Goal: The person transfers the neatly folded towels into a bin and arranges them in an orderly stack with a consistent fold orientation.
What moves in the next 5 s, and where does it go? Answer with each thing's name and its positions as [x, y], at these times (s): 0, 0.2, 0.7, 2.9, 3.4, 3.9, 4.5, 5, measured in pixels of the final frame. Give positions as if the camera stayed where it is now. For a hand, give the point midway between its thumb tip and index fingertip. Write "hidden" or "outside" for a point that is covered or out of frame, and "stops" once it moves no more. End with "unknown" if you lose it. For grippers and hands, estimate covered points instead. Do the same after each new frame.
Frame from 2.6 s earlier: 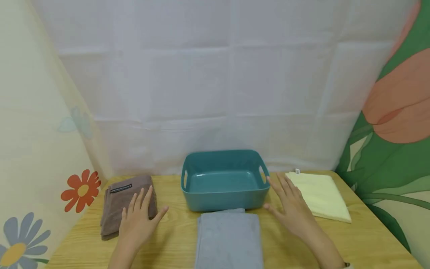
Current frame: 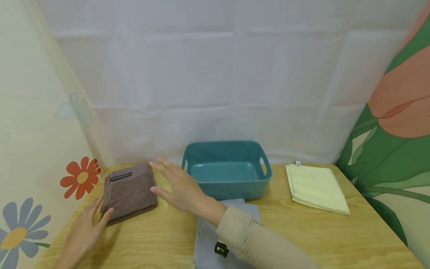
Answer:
right hand: [152, 176] [147, 175] [139, 175] [152, 189] [149, 194] [151, 195] [148, 192] [150, 190]

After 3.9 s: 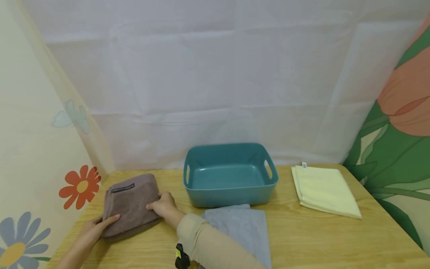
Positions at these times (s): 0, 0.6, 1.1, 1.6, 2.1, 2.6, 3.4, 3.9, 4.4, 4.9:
folded brown towel: [132, 205] [128, 205] [129, 205] [134, 211] [138, 215] [140, 214] [150, 212] [156, 213] [163, 212] [172, 208]
left hand: [113, 216] [110, 219] [112, 219] [116, 226] [120, 226] [123, 222] [130, 218] [134, 218] [145, 221] [153, 215]
right hand: [153, 203] [150, 200] [152, 198] [159, 203] [164, 205] [166, 207] [177, 204] [184, 204] [194, 204] [202, 203]

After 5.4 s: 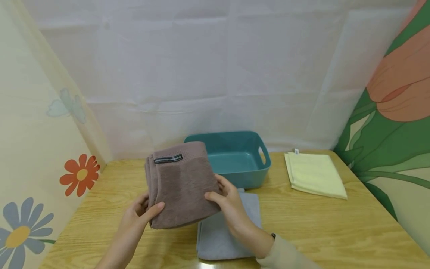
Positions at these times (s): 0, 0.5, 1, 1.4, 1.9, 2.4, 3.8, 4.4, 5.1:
folded brown towel: [181, 185] [193, 181] [200, 181] [207, 180] [217, 179] [223, 179] [230, 179] [228, 172] [228, 161]
left hand: [164, 195] [175, 192] [182, 192] [189, 192] [199, 191] [205, 188] [210, 185] [208, 180] [211, 165]
right hand: [209, 185] [219, 185] [225, 185] [232, 186] [242, 186] [248, 187] [255, 186] [252, 175] [252, 162]

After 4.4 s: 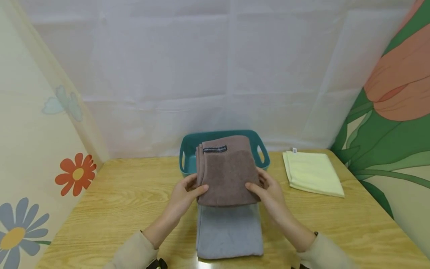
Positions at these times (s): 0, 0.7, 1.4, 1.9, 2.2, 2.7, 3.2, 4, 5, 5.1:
folded brown towel: [228, 171] [227, 160] [227, 145] [224, 141] [224, 142] [223, 143] [223, 145] [223, 158] stops
left hand: [208, 180] [210, 164] [211, 149] [211, 148] [210, 149] [210, 149] [210, 151] [210, 147] [212, 178] [211, 186]
right hand: [252, 174] [252, 161] [251, 147] [247, 143] [246, 145] [245, 147] [245, 147] [245, 145] [253, 170] [253, 176]

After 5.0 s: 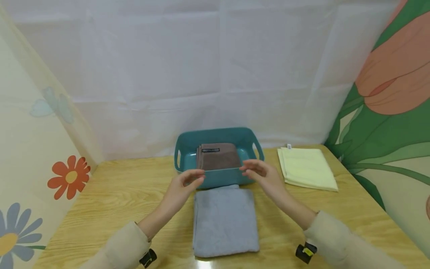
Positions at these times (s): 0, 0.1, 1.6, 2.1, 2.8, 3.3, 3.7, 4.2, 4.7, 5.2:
left hand: [207, 177] [207, 184] [195, 216] [197, 218] [198, 219] [200, 219] [207, 221] [207, 220] [207, 218] [207, 216]
right hand: [248, 168] [248, 173] [267, 208] [265, 216] [262, 223] [260, 221] [254, 222] [250, 221] [250, 218] [250, 217]

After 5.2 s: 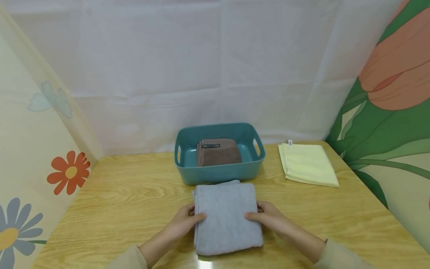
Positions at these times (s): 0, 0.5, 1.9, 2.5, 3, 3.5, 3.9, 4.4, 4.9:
folded blue-gray towel: [228, 217] [228, 218] [228, 212] [226, 206] [226, 200] [226, 194] [228, 190] [225, 185] [224, 177]
left hand: [207, 213] [207, 213] [205, 205] [203, 199] [203, 192] [201, 186] [203, 182] [202, 178] [200, 171]
right hand: [250, 214] [251, 213] [252, 204] [251, 197] [251, 191] [252, 187] [253, 183] [251, 177] [250, 170]

